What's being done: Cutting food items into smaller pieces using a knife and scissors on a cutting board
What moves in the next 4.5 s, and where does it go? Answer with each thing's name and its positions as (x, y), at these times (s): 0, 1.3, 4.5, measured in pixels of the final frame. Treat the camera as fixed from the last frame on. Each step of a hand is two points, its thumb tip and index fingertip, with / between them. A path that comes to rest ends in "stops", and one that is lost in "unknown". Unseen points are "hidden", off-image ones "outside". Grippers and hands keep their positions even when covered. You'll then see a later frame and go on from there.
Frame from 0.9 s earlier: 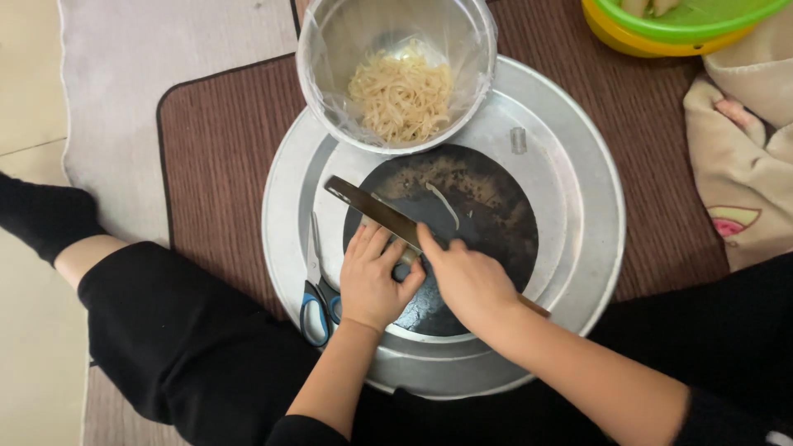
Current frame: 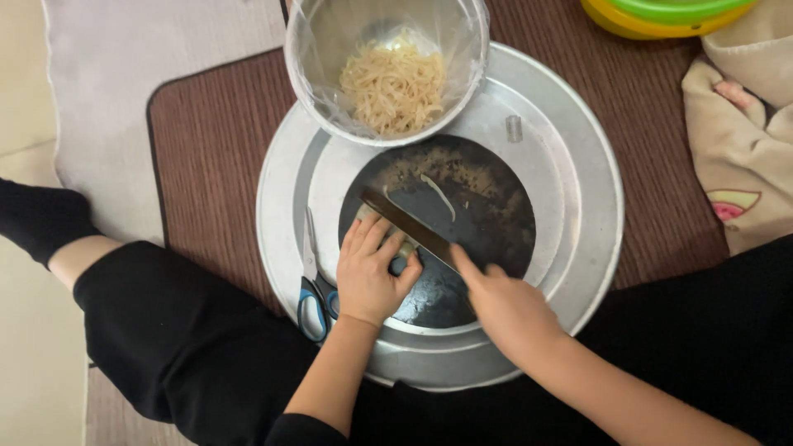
left hand: (415, 251)/(408, 232) (413, 253)/(406, 233) outside
right hand: (480, 293)/(458, 250) (498, 311)/(479, 260) outside

